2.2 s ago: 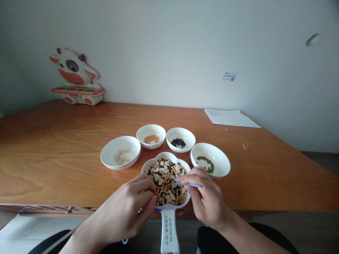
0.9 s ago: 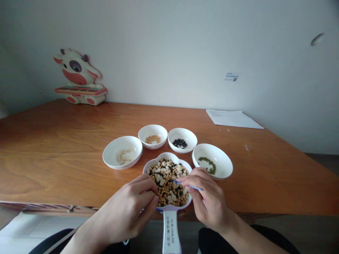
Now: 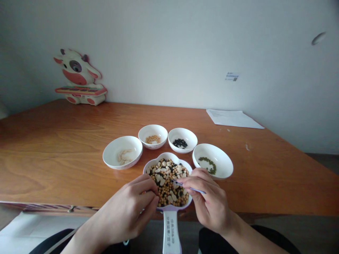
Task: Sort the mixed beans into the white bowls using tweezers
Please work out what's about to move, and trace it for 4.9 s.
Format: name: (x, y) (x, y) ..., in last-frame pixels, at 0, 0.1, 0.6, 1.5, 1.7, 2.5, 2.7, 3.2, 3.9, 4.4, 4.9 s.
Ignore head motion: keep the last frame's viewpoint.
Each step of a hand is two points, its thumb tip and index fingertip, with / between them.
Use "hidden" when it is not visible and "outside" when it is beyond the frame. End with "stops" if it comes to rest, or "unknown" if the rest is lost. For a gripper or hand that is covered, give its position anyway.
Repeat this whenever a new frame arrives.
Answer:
light purple tweezers: (190, 188) (192, 188) (210, 189) (227, 164) (216, 185) (184, 192) (180, 191) (178, 191) (181, 188) (185, 189) (199, 189)
right hand: (191, 188)/(182, 188) (193, 189)/(184, 189) (207, 187)/(199, 186) (225, 167)/(221, 162) (211, 183)/(203, 181) (185, 192)/(177, 191) (179, 192)/(172, 192) (178, 191)/(169, 190) (181, 189)/(170, 186) (186, 190)/(175, 187) (201, 189)/(189, 185)

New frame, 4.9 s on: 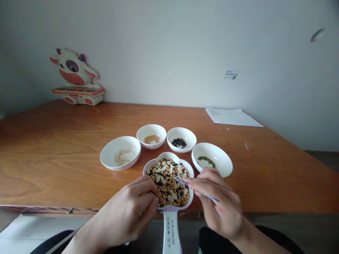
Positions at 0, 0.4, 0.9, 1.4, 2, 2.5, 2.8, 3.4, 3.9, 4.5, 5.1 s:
light purple tweezers: (198, 190) (226, 160) (217, 177) (193, 178) (191, 185) (190, 194) (188, 192) stops
right hand: (200, 189)/(188, 185) (224, 162)/(217, 158) (216, 177)/(208, 173) (194, 182)/(187, 178) (193, 188)/(183, 182) (190, 195)/(180, 192) (189, 194)/(179, 192) (189, 194)/(178, 192) stops

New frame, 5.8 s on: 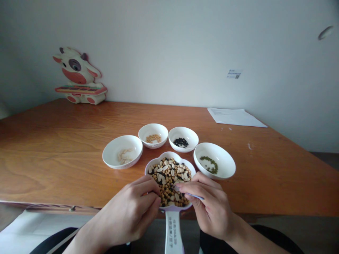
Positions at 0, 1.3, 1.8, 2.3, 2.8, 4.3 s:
light purple tweezers: (189, 193) (236, 164) (218, 188) (182, 188) (192, 185) (186, 184)
left hand: (160, 198)/(156, 212) (162, 197)/(159, 212) (162, 197)/(160, 213) (160, 196)/(159, 212) (160, 188)/(157, 203) (161, 189)/(158, 204)
right hand: (189, 193)/(179, 191) (235, 165)/(228, 162) (217, 188)/(206, 183) (185, 187)/(175, 187) (195, 187)/(185, 185) (187, 185)/(178, 184)

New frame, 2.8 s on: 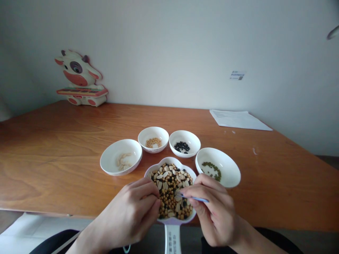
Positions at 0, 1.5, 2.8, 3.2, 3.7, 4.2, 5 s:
light purple tweezers: (194, 198) (187, 195) (189, 195) (192, 195) (203, 193) (250, 178) (215, 190)
left hand: (159, 199)/(156, 215) (160, 200)/(157, 216) (160, 202)/(155, 219) (161, 201)/(156, 219) (160, 201)/(158, 218) (162, 200)/(158, 216) (162, 195)/(162, 207)
right hand: (197, 199)/(186, 198) (188, 196)/(179, 195) (192, 195)/(182, 193) (194, 197)/(183, 194) (205, 193)/(193, 188) (246, 178)/(239, 174) (211, 189)/(203, 185)

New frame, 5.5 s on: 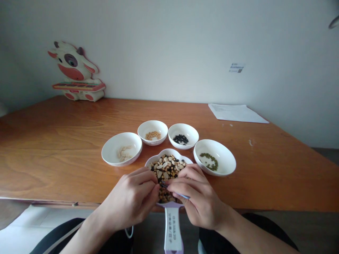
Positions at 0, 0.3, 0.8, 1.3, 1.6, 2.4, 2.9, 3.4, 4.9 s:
light purple tweezers: (177, 192) (182, 180) (182, 183) (185, 185) (183, 181) (174, 180) (180, 177) (179, 174) (178, 170)
left hand: (159, 186)/(157, 199) (158, 186)/(154, 201) (159, 186)/(156, 200) (158, 186)/(157, 198) (158, 186)/(157, 200) (157, 186)/(152, 203) stops
right hand: (178, 190)/(169, 192) (182, 181)/(173, 179) (184, 185)/(174, 182) (185, 187)/(175, 183) (182, 182)/(173, 178) (179, 182)/(167, 178) (175, 175)/(166, 169) (176, 171)/(168, 166) (180, 172)/(172, 168)

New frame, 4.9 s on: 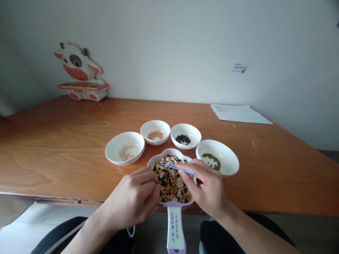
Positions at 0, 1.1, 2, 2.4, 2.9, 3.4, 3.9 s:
light purple tweezers: (181, 169) (176, 168) (174, 158) (147, 142) (161, 142) (172, 157) (168, 158)
flat white seed: hidden hidden (153, 153) (131, 145) hidden hidden hidden
left hand: (160, 185)/(155, 201) (158, 184)/(152, 201) (153, 183)/(152, 195) (153, 181)/(150, 197) (154, 181)/(150, 196) (158, 180)/(154, 195) (157, 181)/(153, 196)
right hand: (183, 172)/(175, 167) (180, 168)/(171, 164) (176, 159)/(168, 156) (149, 141)/(140, 140) (161, 140)/(156, 143) (175, 156)/(172, 161) (169, 157)/(165, 162)

